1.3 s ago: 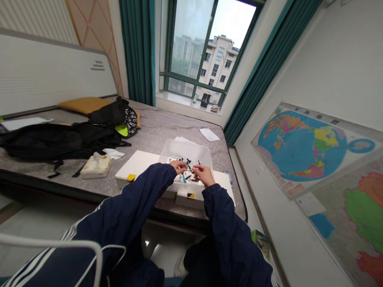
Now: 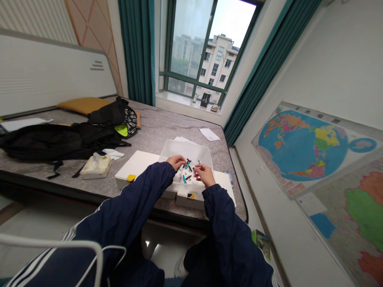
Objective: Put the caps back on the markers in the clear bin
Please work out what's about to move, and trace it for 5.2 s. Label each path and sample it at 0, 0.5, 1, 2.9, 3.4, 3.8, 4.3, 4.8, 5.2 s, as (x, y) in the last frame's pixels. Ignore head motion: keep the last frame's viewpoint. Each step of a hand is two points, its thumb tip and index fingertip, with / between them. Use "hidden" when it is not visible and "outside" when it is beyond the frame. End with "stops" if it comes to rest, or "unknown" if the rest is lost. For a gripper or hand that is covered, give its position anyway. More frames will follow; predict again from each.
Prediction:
clear plastic bin: (186, 165) (186, 165) (186, 165) (186, 165) (184, 165) (184, 174) stops
red marker with black ends: hidden hidden hidden hidden hidden (172, 170) (184, 159) stops
left hand: (186, 162)/(185, 163) (187, 159)/(184, 159) (185, 173)/(184, 170) unknown
right hand: (194, 168)/(195, 167) (189, 173)/(189, 173) (195, 168)/(195, 168) (192, 171)/(192, 174) (185, 177)/(187, 181) (183, 188)/(189, 186) (185, 171)/(186, 175) (185, 168)/(187, 170) (185, 170)/(188, 169)

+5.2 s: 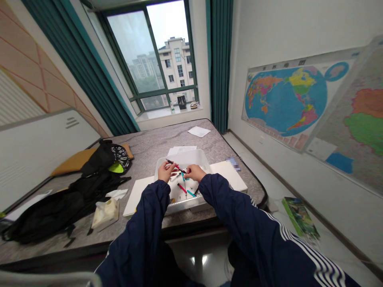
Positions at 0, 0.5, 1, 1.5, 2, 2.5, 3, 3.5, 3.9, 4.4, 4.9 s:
red marker with black ends: (176, 167) (177, 166) (176, 167) (176, 166) (176, 168) (180, 174) (181, 173) (181, 172) (178, 169) (180, 170) (180, 172)
left hand: (176, 164)/(173, 163) (177, 163)/(173, 163) (176, 163)/(173, 163) (176, 164)/(173, 163) (180, 167)/(180, 164) (186, 174)/(184, 172) (183, 170)/(183, 176) (184, 171)/(183, 174) (182, 171)/(179, 170) (185, 175)/(183, 171) (182, 171)/(182, 174)
right hand: (184, 177)/(187, 175) (186, 176)/(186, 175) (186, 174)/(186, 175) (184, 177)/(185, 173) (185, 168)/(186, 171) (185, 166)/(188, 174) (186, 167)/(186, 172) (187, 167)/(187, 170) (188, 167)/(188, 163) (182, 167)/(188, 174) (185, 167)/(186, 166)

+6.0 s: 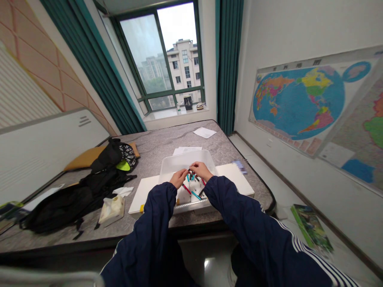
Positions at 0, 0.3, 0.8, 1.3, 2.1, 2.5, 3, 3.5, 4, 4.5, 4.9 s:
left hand: (188, 171)/(189, 174) (190, 174)/(189, 176) (190, 172)/(189, 174) (189, 171)/(189, 175) (185, 170)/(187, 174) (187, 171)/(188, 175) (188, 171)/(189, 176) (182, 169)/(185, 168) (190, 176)/(189, 168) (187, 171)/(183, 170) (186, 168)/(183, 170)
right hand: (190, 168)/(190, 168) (189, 168)/(192, 170) (190, 170)/(190, 165) (190, 168)/(191, 168) (198, 159)/(198, 158) (190, 166)/(190, 167) (190, 167)/(190, 169) (195, 166)/(195, 162) (189, 172)/(189, 174) (187, 174)/(188, 176) (187, 178)/(188, 180)

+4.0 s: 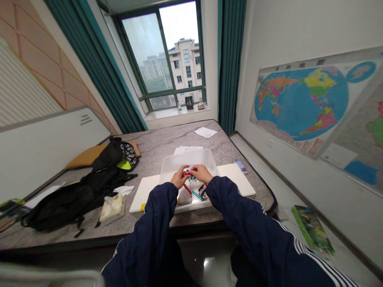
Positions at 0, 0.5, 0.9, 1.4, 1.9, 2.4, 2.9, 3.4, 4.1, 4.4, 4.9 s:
red marker with black ends: (187, 173) (183, 170) (182, 170) (181, 171) (178, 173) (174, 184) stops
red marker with black ends: hidden hidden hidden hidden hidden hidden hidden hidden (192, 171) (189, 174) (184, 172)
left hand: (191, 176)/(190, 167) (188, 171)/(184, 170) (187, 168)/(184, 169) (184, 168)/(183, 171) (181, 172)/(177, 166) (175, 163)/(175, 162) (169, 167)/(171, 168) (174, 187)/(174, 185) (179, 187)/(180, 184) (182, 172)/(185, 167) (185, 174)/(184, 172)
right hand: (190, 172)/(190, 174) (188, 174)/(188, 176) (188, 178)/(189, 179) (192, 176)/(191, 176) (192, 168)/(191, 167) (194, 166)/(194, 166) (193, 173)/(191, 171) (195, 180)/(190, 181) (196, 170)/(192, 171) (193, 169)/(190, 171) (185, 169)/(189, 178)

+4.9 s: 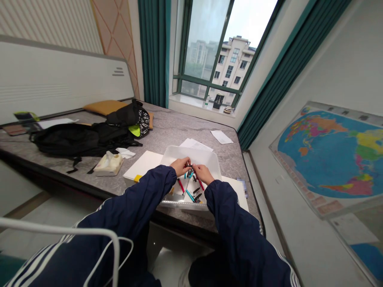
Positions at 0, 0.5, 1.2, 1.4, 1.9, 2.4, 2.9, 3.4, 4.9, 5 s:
red marker with black ends: (190, 166) (185, 161) (190, 159) (190, 158) (190, 157) (192, 155) (188, 152) (189, 153) (190, 161) (190, 161)
left hand: (191, 168)/(190, 165) (188, 153)/(189, 153) (190, 150)/(191, 150) (191, 151)/(190, 151) (189, 148)/(188, 149) (196, 156)/(194, 157) (193, 151)/(189, 152) (193, 152)/(190, 153) (192, 166)/(193, 165) (192, 165)/(194, 164)
right hand: (193, 164)/(193, 174) (188, 182)/(192, 185) (187, 169)/(189, 174) (186, 170)/(191, 174) (188, 168)/(190, 170) (188, 169)/(195, 169) (190, 164)/(189, 168) (190, 165)/(191, 167) (197, 155)/(197, 163) (198, 155)/(197, 164)

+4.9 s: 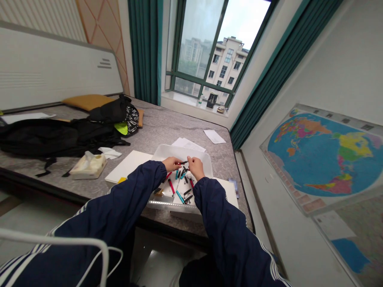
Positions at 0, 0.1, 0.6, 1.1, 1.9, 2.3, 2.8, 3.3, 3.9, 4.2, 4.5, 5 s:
left hand: (182, 167)/(184, 166) (183, 167)/(184, 165) (184, 159)/(181, 165) (182, 158)/(180, 164) (185, 164)/(182, 161) (186, 163)/(183, 165) (185, 158)/(183, 165) (185, 163)/(183, 161) (185, 160)/(183, 161) stops
right hand: (188, 156)/(188, 164) (189, 156)/(188, 165) (189, 157)/(187, 164) (190, 158)/(187, 161) (186, 155)/(187, 165) (188, 155)/(188, 164) (188, 156)/(188, 160) (185, 155)/(188, 163) (186, 155)/(189, 163) (186, 155)/(188, 159) (185, 156)/(187, 157) (186, 157)/(188, 154)

